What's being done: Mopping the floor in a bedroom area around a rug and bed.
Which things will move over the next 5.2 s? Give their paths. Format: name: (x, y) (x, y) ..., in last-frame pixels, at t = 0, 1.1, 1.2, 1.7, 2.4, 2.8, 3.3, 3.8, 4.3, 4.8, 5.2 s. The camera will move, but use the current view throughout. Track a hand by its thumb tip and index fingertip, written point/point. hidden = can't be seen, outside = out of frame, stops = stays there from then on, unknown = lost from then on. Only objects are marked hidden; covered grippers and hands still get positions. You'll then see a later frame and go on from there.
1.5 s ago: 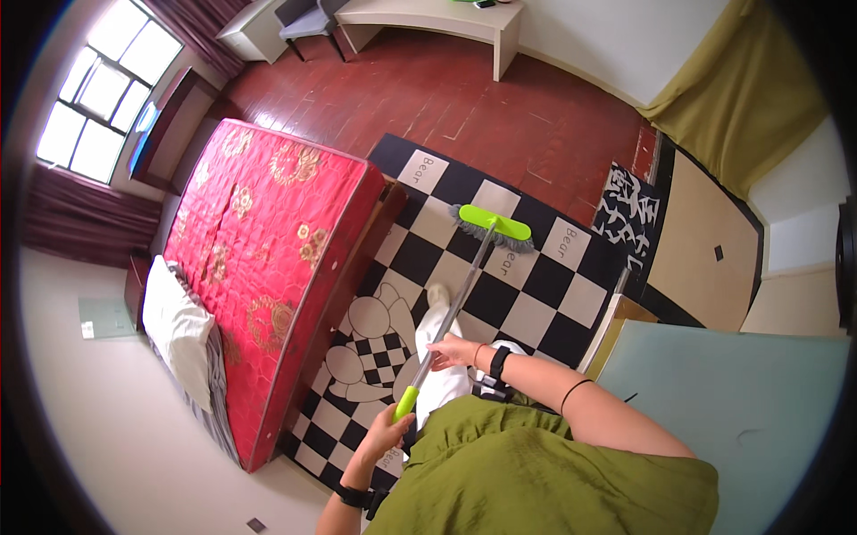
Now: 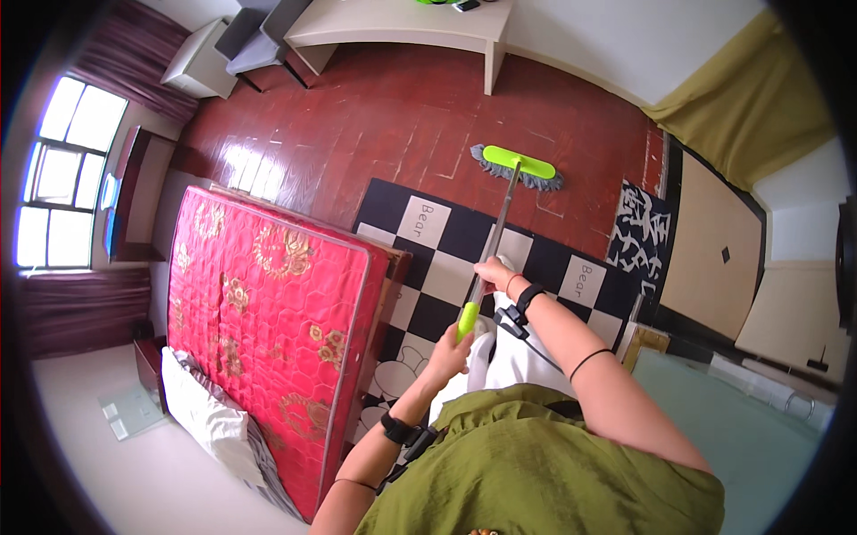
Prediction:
green flat mop with metal pole: (502, 217) (477, 132) (480, 136) (470, 170) (368, 158) (320, 142) (266, 150) (284, 136) (311, 68) (348, 66) (345, 74)
left hand: (472, 334)/(469, 330) (535, 202)/(529, 210) (541, 204)/(533, 206) (536, 230)/(549, 216) (452, 187)/(447, 178) (388, 149)/(381, 140) (314, 159)/(323, 162) (287, 166)/(292, 178) (304, 98)/(304, 108) (273, 119)/(266, 135) (256, 119)/(253, 134)
right hand: (474, 270)/(474, 278) (528, 215)/(529, 216) (539, 222)/(538, 220) (578, 246)/(570, 236) (460, 167)/(457, 165) (381, 123)/(385, 122) (302, 178)/(310, 182) (301, 186)/(306, 187) (321, 100)/(324, 106) (333, 119)/(339, 127) (323, 127)/(325, 131)

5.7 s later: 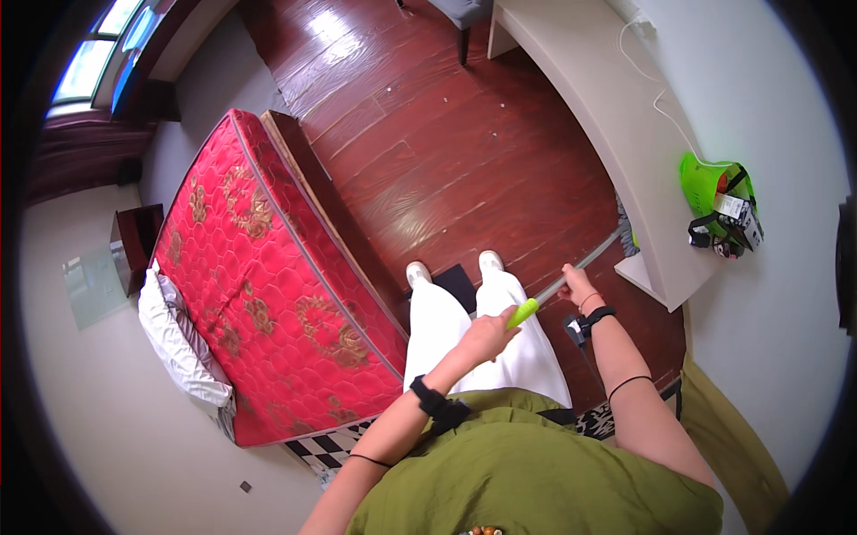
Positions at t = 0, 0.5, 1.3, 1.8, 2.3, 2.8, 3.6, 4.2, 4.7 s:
green flat mop with metal pole: (578, 267) (410, 296) (350, 260) (460, 126) (383, 88) (323, 49) (274, 25) outside outside
left hand: (517, 330)/(513, 310) (294, 385)/(290, 360) (254, 371)/(248, 357) (359, 206)/(352, 204) (245, 213)/(245, 206) (253, 146)/(248, 144) (190, 98)/(185, 101) (238, 31)/(228, 37) outside
right hand: (561, 265)/(557, 274) (392, 301)/(395, 313) (338, 288)/(342, 297) (443, 161)/(446, 164) (347, 160)/(354, 168) (321, 110)/(328, 116) (275, 85)/(281, 86) (283, 28)/(289, 31) outside

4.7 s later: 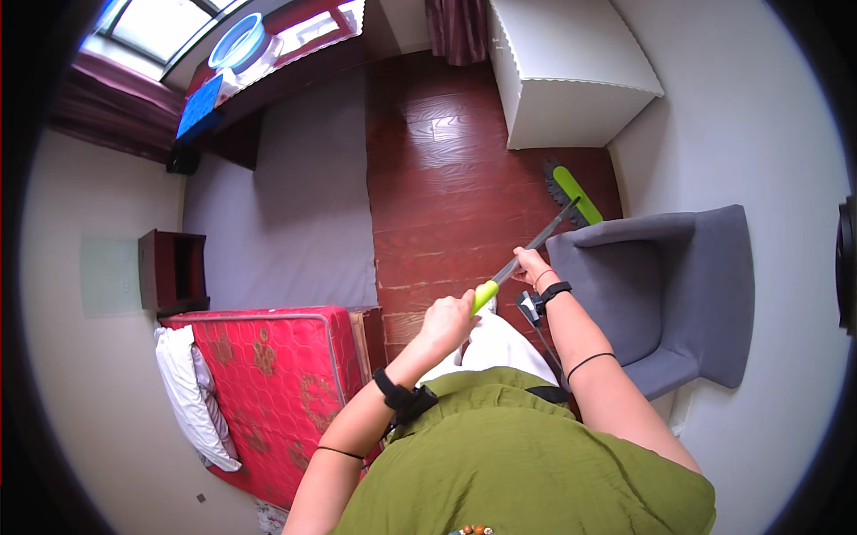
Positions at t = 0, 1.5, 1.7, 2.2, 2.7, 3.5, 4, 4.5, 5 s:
green flat mop with metal pole: (544, 234) (508, 132) (438, 127) (397, 88) (421, 38) (427, 54) (423, 40) (396, 71) (350, 118)
left hand: (477, 319)/(467, 300) (415, 152)/(413, 144) (321, 150)/(317, 143) (340, 134)/(333, 141) (433, 69)/(420, 72) (421, 73)/(397, 78) (421, 64)/(410, 66) (359, 99)/(349, 102) (301, 161)/(296, 163)
right hand: (513, 248)/(511, 257) (478, 164)/(476, 172) (401, 166)/(400, 176) (389, 138)/(393, 144) (419, 66)/(428, 71) (422, 106)/(429, 111) (426, 76)/(435, 78) (405, 122)/(412, 125) (380, 163)/(384, 164)

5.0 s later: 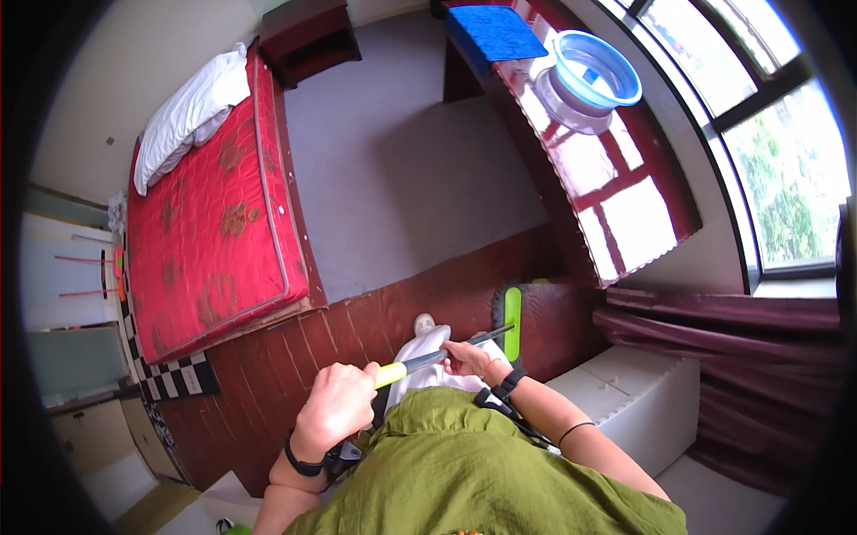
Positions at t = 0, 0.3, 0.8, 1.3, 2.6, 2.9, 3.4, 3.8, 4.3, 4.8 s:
green flat mop with metal pole: (471, 341) (441, 290) (495, 254) (497, 219) (387, 148) (328, 132) (384, 112) (442, 118) (344, 90) (431, 105)
left hand: (368, 395)/(368, 382) (345, 360)/(345, 341) (441, 293)/(441, 272) (455, 233)/(455, 215) (293, 163)/(300, 149) (230, 165)/(233, 147) (283, 141)/(286, 130) (374, 114)/(380, 105) (239, 93)/(246, 83) (382, 95)/(383, 88)
right hand: (441, 345)/(439, 354) (427, 297)/(428, 307) (496, 250)/(497, 260) (505, 214)/(507, 226) (392, 181)/(395, 185) (326, 172)/(331, 175) (379, 148)/(380, 151) (450, 146)/(451, 146) (318, 130)/(325, 132) (451, 124)/(449, 124)

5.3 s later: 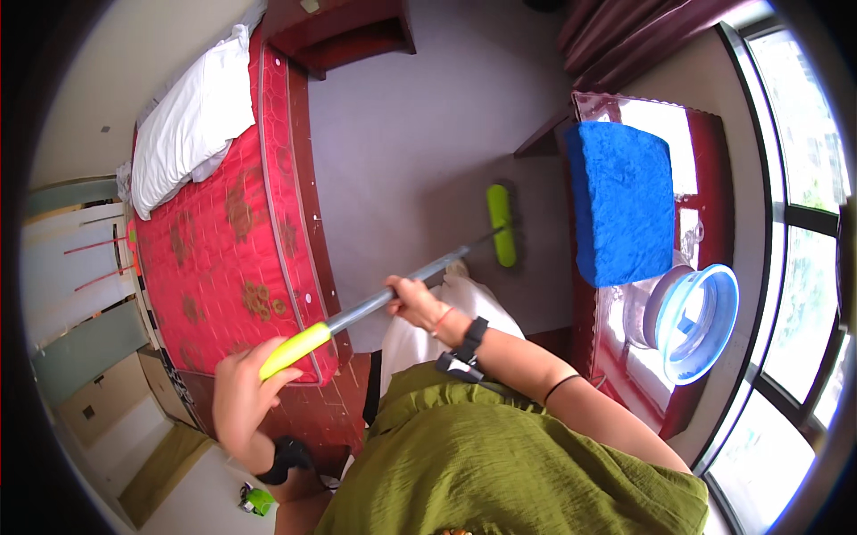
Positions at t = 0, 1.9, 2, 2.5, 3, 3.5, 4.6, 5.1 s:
green flat mop with metal pole: (428, 270) (308, 110) (318, 105) (505, 60) (498, 50) (408, 20) (382, 11) outside
left hand: (295, 377)/(281, 347) (173, 199)/(178, 187) (186, 192)/(191, 180) (402, 82)/(408, 78) (401, 47)/(402, 50) (262, 17)/(264, 20) outside/(253, 5) outside
right hand: (385, 279)/(394, 285) (298, 149)/(303, 156) (311, 141)/(316, 149) (494, 91)/(491, 100) (479, 85)/(481, 96) (377, 73)/(382, 77) (350, 69)/(356, 74) (466, 20)/(470, 24)

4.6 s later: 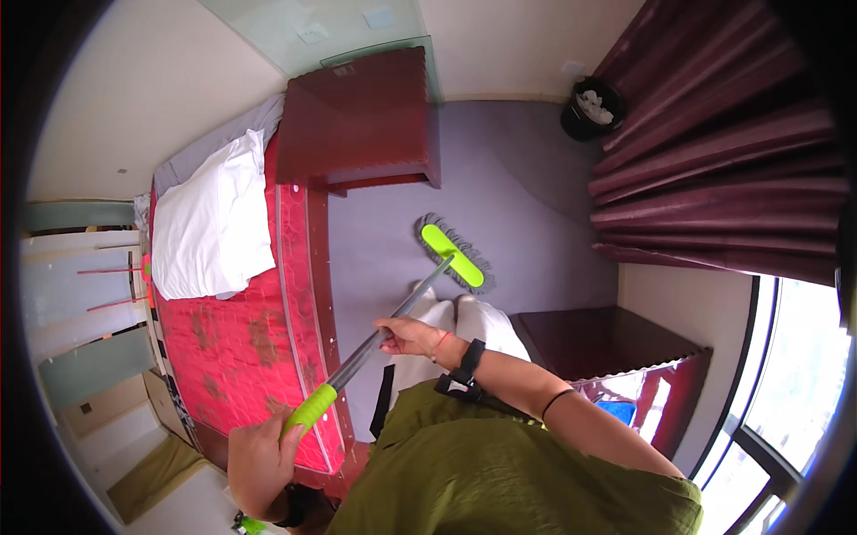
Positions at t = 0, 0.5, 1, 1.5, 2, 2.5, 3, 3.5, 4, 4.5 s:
green flat mop with metal pole: (407, 305) (511, 225) (454, 198) (389, 198) (452, 139) (433, 175) (497, 157) (474, 185) (522, 193) (536, 265)
left hand: (298, 431)/(291, 415) (421, 301)/(419, 279) (348, 261)/(343, 248) (281, 298)/(269, 279) (415, 224)/(402, 210) (362, 295)/(352, 276) (412, 226)/(408, 206) (378, 255)/(366, 238) (434, 174)/(431, 167) (468, 271)/(474, 256)
right hand: (375, 321)/(381, 328) (499, 232)/(502, 243) (431, 225)/(434, 239) (407, 220)/(412, 227) (463, 173)/(465, 173) (437, 232)/(431, 228) (488, 206)/(486, 203) (458, 241)/(455, 238) (513, 237)/(516, 235) (536, 280)/(535, 282)

